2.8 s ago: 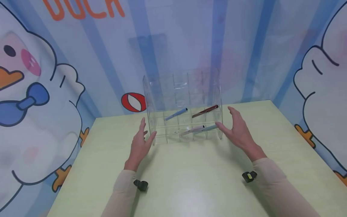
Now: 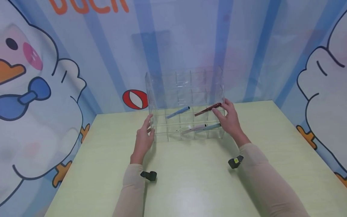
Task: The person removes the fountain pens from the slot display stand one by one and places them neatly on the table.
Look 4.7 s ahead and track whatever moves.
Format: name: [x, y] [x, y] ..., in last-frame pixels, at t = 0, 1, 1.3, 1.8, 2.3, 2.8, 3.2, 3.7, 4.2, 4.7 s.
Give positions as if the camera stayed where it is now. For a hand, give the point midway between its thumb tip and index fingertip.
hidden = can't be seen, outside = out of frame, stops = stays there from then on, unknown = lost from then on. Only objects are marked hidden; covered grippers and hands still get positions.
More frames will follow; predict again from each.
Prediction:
dark red fountain pen: [208, 109] [218, 104] [222, 104] [225, 108] [222, 115] [213, 129] [209, 136] [204, 143] [198, 150] [196, 157]
right hand: [210, 108] [220, 103] [226, 101] [229, 102] [228, 107] [219, 118] [213, 124] [206, 129] [197, 134] [194, 141]

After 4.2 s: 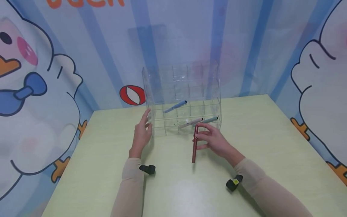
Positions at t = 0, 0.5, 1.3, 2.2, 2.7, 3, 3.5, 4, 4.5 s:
dark red fountain pen: [195, 144] [194, 151] [191, 156] stops
right hand: [195, 128] [191, 135] [188, 140] [186, 144] [187, 144] [187, 144] [189, 144] [191, 143] [196, 135]

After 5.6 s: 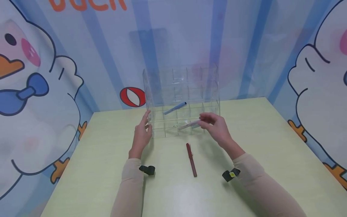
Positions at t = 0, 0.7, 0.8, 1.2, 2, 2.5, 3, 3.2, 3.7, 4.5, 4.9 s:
light blue fountain pen: [175, 108] [175, 108] [175, 108] [175, 108] [175, 108] [175, 108] [175, 108] [175, 108] [175, 108] [181, 103] [186, 100]
right hand: [197, 118] [193, 109] [192, 108] [190, 107] [186, 104] [184, 103] [181, 104] [181, 104] [180, 105] [184, 101] [190, 97]

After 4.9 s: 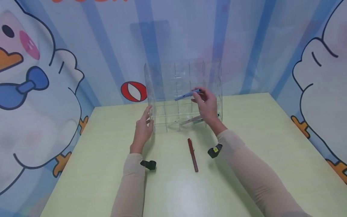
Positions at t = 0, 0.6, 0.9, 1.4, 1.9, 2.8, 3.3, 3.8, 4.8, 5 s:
light blue fountain pen: [188, 95] [195, 96] [198, 98] [206, 99] [208, 99] [210, 118] [209, 131] [208, 138] [202, 149] [201, 151]
right hand: [192, 92] [204, 88] [208, 89] [214, 90] [216, 91] [211, 103] [206, 115] [203, 121] [198, 134] [196, 135]

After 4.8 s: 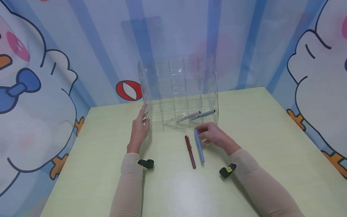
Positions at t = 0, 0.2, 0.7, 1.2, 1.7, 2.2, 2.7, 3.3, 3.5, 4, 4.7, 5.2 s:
right hand: [195, 131] [193, 132] [192, 135] [192, 135] [193, 136] [192, 136] [193, 136] [194, 134] [196, 131] [197, 125] [200, 118] [208, 111]

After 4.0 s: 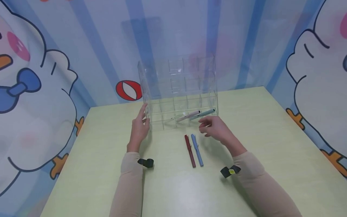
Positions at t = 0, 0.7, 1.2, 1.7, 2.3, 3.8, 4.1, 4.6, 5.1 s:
gray-green fountain pen: [203, 115] [203, 115] [203, 115] [203, 115] [202, 115] [205, 111] [208, 109] [214, 105] [217, 101]
right hand: [197, 124] [200, 117] [208, 110] [208, 109] [204, 110] [207, 105] [210, 104] [218, 99] [221, 94]

